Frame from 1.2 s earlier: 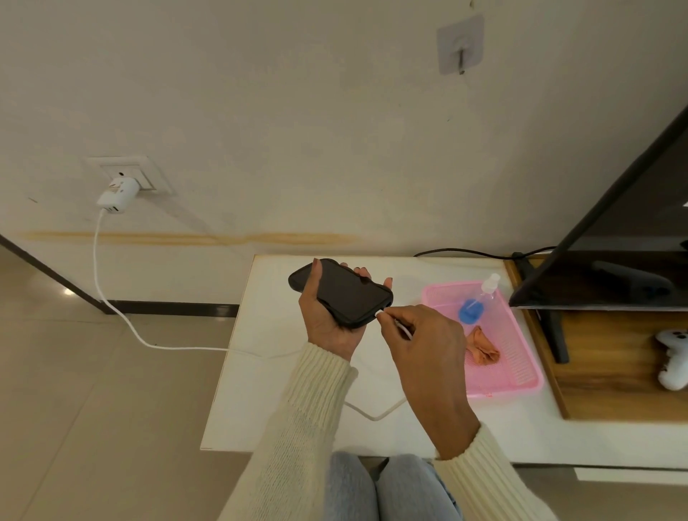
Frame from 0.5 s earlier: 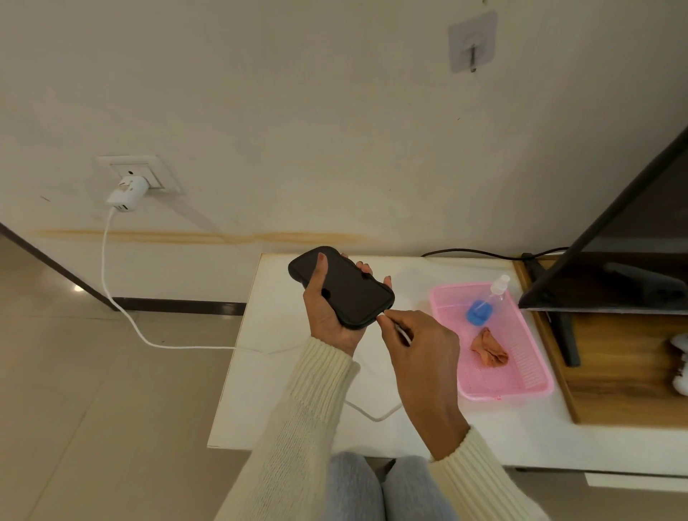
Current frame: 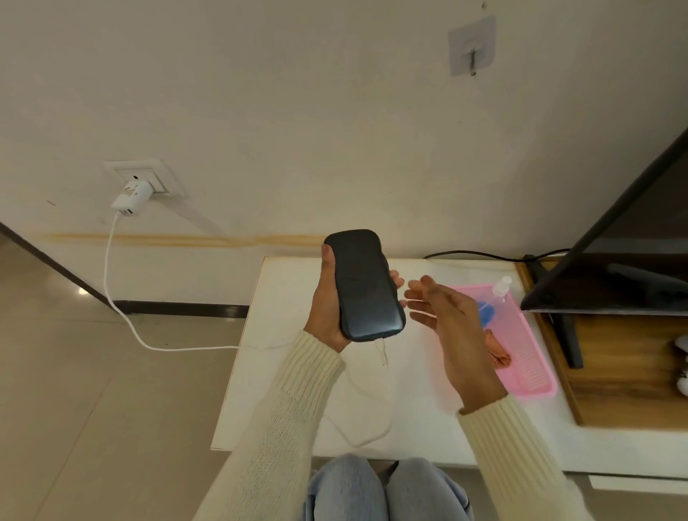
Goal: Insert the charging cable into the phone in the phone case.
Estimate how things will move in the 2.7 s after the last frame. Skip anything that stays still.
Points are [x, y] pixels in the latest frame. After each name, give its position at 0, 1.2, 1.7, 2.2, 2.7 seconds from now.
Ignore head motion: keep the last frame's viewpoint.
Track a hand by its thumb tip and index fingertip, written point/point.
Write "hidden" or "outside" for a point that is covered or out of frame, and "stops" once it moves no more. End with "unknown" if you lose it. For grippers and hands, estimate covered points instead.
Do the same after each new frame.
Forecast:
black phone in case: [364, 285] [385, 344] stops
white charging cable: [383, 360] [388, 407] stops
left hand: [334, 245]/[388, 260] [372, 338]/[363, 332] [370, 339]/[362, 333] [369, 341]/[360, 333] [365, 337]/[363, 335]
right hand: [432, 276]/[411, 284] [401, 332]/[402, 333] [400, 334]/[403, 336] [398, 335]/[402, 338] [403, 336]/[401, 342]

